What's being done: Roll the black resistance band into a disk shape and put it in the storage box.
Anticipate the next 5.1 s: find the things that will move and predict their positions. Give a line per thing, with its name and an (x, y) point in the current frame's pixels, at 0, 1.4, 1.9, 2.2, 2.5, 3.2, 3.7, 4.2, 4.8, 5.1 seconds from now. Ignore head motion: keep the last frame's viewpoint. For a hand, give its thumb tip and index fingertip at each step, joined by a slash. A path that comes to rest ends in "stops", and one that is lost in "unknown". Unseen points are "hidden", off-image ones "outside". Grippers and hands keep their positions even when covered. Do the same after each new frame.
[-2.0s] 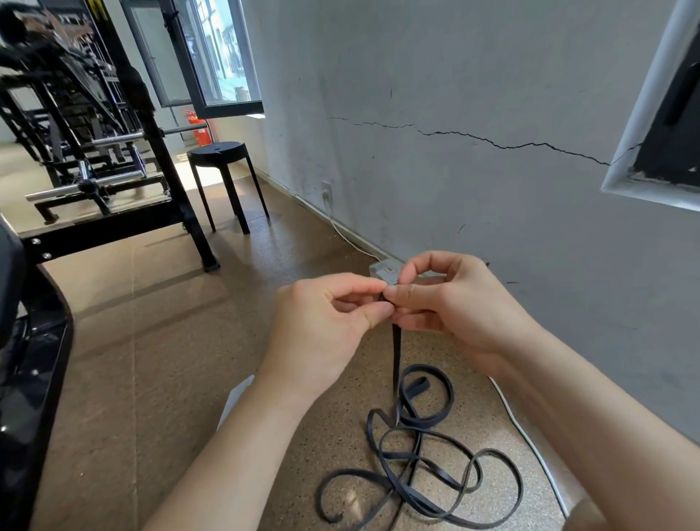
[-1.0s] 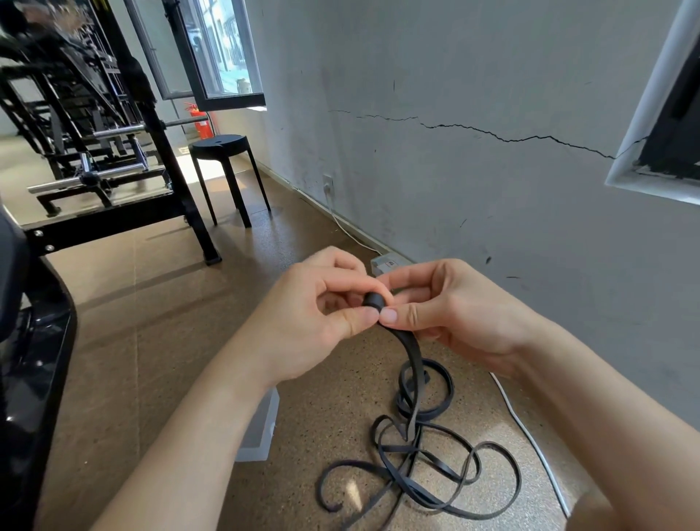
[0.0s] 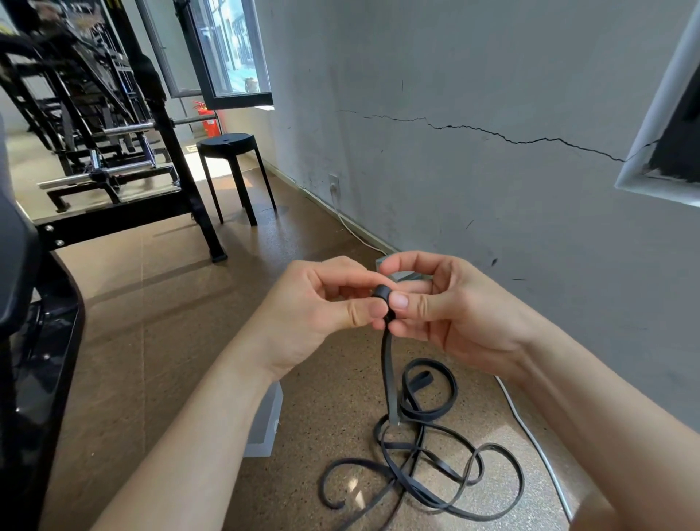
black resistance band: (383, 296) (390, 322) (374, 296) (395, 326) (383, 287) (356, 300) (370, 301) (374, 309) (372, 279) (367, 288)
left hand: (388, 310)/(395, 288) (377, 313)/(393, 303) (376, 305)/(388, 284) (372, 314)/(394, 311) (387, 299)/(397, 288) (351, 304)/(362, 293) (381, 311)/(386, 300) (383, 317)/(407, 318) (387, 289)/(392, 273) (372, 296)/(381, 283)
right hand: (391, 306)/(375, 274) (369, 302)/(377, 333) (381, 277)/(374, 317) (366, 300)/(390, 294) (383, 289)/(406, 272) (378, 311)/(384, 292) (373, 303)/(387, 295) (377, 296)/(375, 291) (385, 286)/(390, 275) (376, 315)/(377, 309)

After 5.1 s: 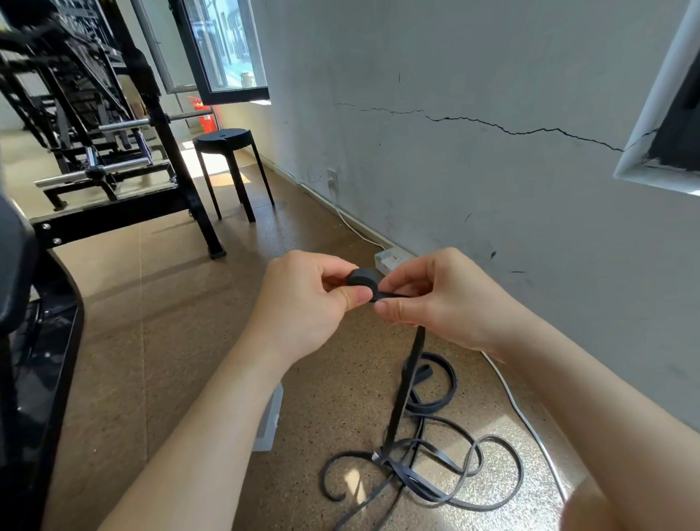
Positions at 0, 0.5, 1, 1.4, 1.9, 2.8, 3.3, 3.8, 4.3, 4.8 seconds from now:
black resistance band: (363, 280) (371, 272) (363, 258) (363, 279) (376, 256) (366, 280) (369, 254) (363, 281) (374, 258) (371, 282)
left hand: (368, 289)/(377, 275) (382, 288)/(382, 267) (366, 262)/(373, 251) (363, 285)/(372, 273) (382, 271)/(384, 255) (364, 282)/(369, 272) (378, 262)/(378, 256) (366, 292)/(374, 276) (378, 281)/(385, 258) (370, 290)/(385, 272)
right hand: (372, 307)/(373, 301) (372, 281)/(385, 277) (366, 304)/(376, 276) (373, 301)/(373, 277) (383, 263)/(391, 265) (368, 287)/(370, 283) (377, 270)/(376, 269) (379, 307)/(375, 280) (379, 278)/(385, 269) (379, 256)/(370, 281)

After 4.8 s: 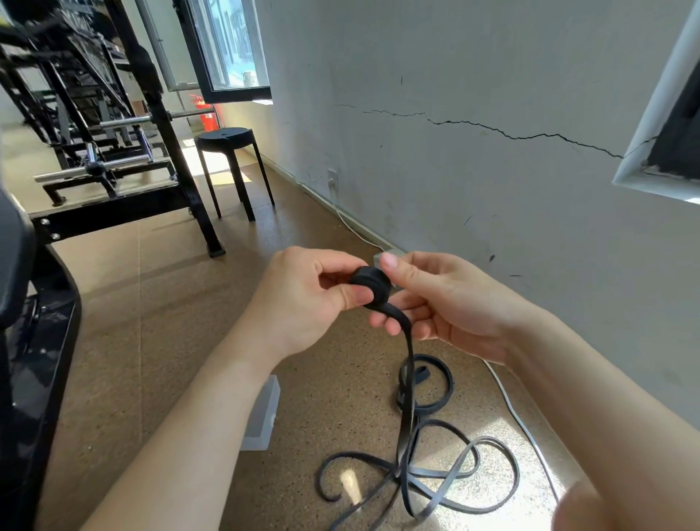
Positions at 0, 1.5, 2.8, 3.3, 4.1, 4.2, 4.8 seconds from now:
black resistance band: (372, 282) (371, 292) (374, 271) (373, 284) (376, 275) (378, 266) (369, 290)
left hand: (371, 291)/(386, 273) (363, 301)/(370, 290) (386, 283)/(386, 289) (381, 293)/(380, 290) (372, 287)/(383, 282) (379, 279)/(392, 286) (365, 295)/(368, 294)
right hand: (380, 258)/(370, 282) (377, 269)/(371, 285) (388, 260)/(384, 256) (385, 267)/(380, 264) (389, 263)/(385, 262) (394, 259)/(394, 266) (378, 271)/(372, 286)

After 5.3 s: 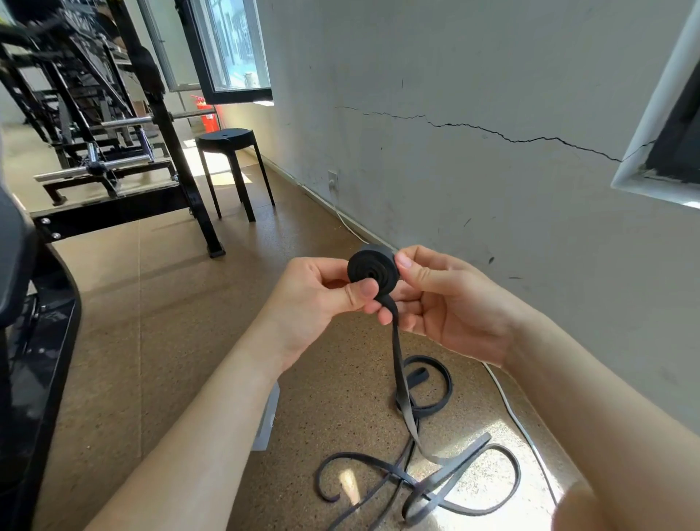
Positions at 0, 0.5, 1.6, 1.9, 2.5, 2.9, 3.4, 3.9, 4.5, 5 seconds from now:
black resistance band: (373, 269) (369, 297) (362, 278) (372, 248) (356, 268) (365, 286) (374, 245) (365, 271) (373, 254) (375, 286)
left hand: (381, 284)/(384, 287) (372, 309)/(374, 302) (354, 279)/(360, 269) (371, 262)/(378, 258) (346, 274)/(353, 259) (353, 287)/(369, 271) (373, 266)/(387, 269) (366, 285)/(360, 277) (373, 268)/(380, 284) (375, 289)/(377, 284)
right hand: (389, 261)/(389, 264) (380, 278)/(387, 280) (364, 294)/(376, 260) (372, 266)/(391, 243) (387, 263)/(379, 261) (375, 273)/(380, 278) (402, 249)/(411, 252) (397, 259)/(384, 270) (398, 243)/(383, 242) (387, 246)/(366, 279)

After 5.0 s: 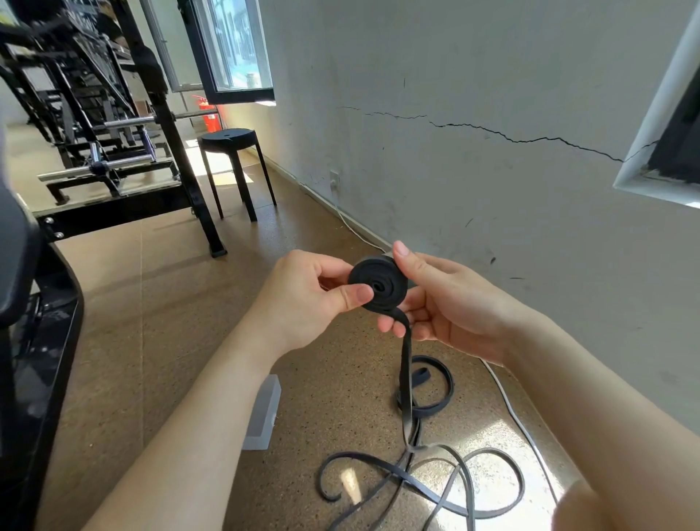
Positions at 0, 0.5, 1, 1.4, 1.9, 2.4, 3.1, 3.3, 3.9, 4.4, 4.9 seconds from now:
black resistance band: (377, 285) (377, 262) (374, 273) (370, 264) (365, 289) (379, 262) (367, 278) (375, 258) (373, 258) (373, 270) (374, 252)
left hand: (377, 288)/(380, 282) (380, 274)/(386, 277) (375, 274)/(376, 273) (371, 282)/(367, 272) (357, 294)/(362, 286) (365, 267)/(375, 282) (351, 272)/(361, 266) (366, 272)/(373, 246) (365, 277)/(371, 250) (360, 285)/(369, 261) (371, 274)/(387, 268)
right hand: (390, 245)/(368, 278) (396, 241)/(366, 255) (386, 245)/(374, 265) (392, 254)/(373, 270) (377, 256)/(366, 280) (403, 243)/(360, 258) (384, 259)/(378, 270) (395, 253)/(378, 245) (397, 268)/(377, 245) (401, 246)/(372, 270) (394, 246)/(367, 258)

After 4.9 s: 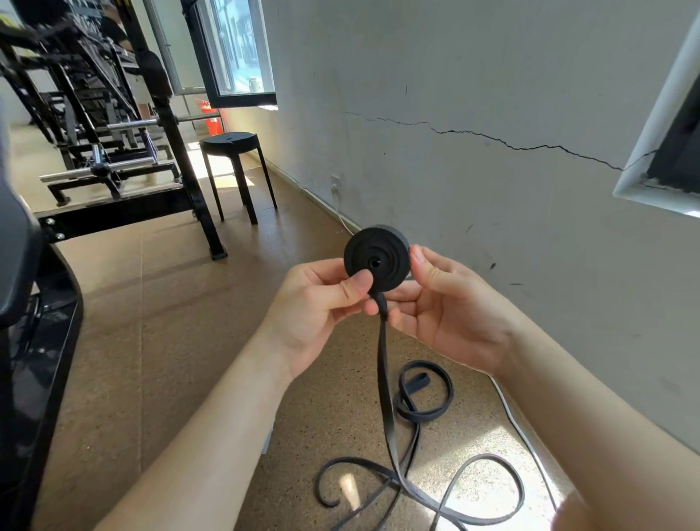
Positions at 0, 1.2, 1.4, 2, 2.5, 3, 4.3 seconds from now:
black resistance band: (377, 258) (372, 283) (367, 289) (373, 264) (370, 292) (379, 256) (372, 269)
left hand: (374, 280)/(390, 274) (362, 294)/(367, 284) (356, 302)/(362, 290) (369, 282)/(377, 284) (356, 301)/(359, 293) (379, 278)/(389, 281) (362, 278)/(367, 276)
right hand: (398, 254)/(370, 264) (394, 263)/(385, 284) (389, 266)/(378, 287) (401, 256)/(364, 267) (385, 267)/(382, 284) (406, 248)/(367, 258) (402, 259)/(369, 273)

